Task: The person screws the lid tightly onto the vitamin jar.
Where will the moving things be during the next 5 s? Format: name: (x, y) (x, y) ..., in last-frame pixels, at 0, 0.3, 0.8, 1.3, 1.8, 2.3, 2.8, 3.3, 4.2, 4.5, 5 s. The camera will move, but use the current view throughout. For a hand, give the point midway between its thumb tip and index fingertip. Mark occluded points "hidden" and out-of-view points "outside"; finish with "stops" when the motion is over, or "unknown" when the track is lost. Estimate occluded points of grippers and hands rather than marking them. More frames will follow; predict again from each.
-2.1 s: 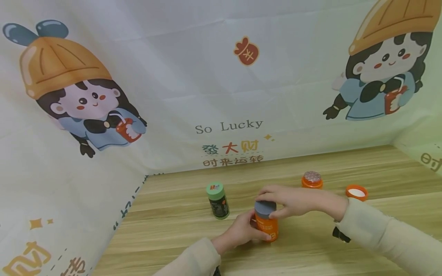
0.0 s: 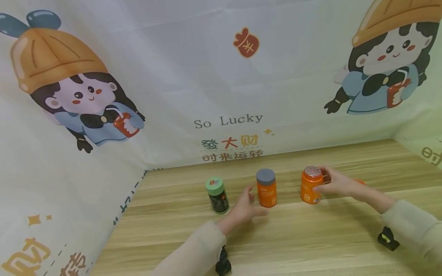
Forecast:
orange vitamin jar with foil seal: (311, 186) (312, 186) (307, 189) (280, 215) (272, 225) stops
orange jar lid: (360, 182) (360, 182) (360, 182) (360, 182) (360, 182) (360, 182) (358, 185) (357, 188) (355, 186) (338, 181) (310, 191)
left hand: (252, 193) (250, 197) (244, 199) (242, 202) (242, 204) (243, 205) (258, 217) (264, 218) (266, 221) stops
right hand: (302, 176) (299, 177) (295, 180) (271, 203) (262, 214) (267, 212) (310, 184) (337, 185) (336, 181) (318, 177) (293, 188)

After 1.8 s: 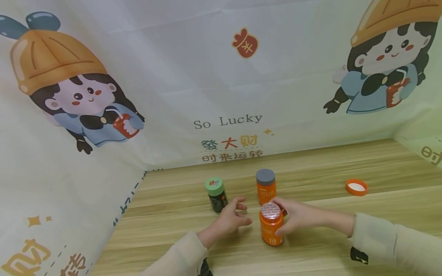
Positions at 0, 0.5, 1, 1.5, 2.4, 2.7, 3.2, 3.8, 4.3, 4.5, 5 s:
orange jar lid: (357, 187) (357, 187) (357, 187) (357, 187) (355, 186) (337, 180) (309, 191) (292, 205) (289, 203) (287, 204) (275, 208)
left hand: (242, 204) (243, 206) (257, 217) (264, 218) (266, 221) stops
right hand: (262, 214) (267, 212) (310, 184) (336, 185) (335, 181) (318, 177) (293, 188) (277, 200) (274, 200) (271, 201) (261, 205)

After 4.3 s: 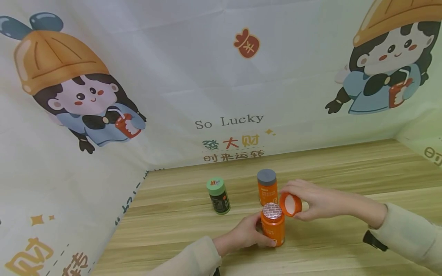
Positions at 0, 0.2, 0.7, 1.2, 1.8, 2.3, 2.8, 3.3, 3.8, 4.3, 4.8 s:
orange jar lid: (291, 204) (288, 205) (276, 209) (272, 211) stops
right hand: (275, 200) (272, 201) (263, 205) (260, 208) (258, 209) (257, 207) (265, 204) (263, 205) (261, 205) stops

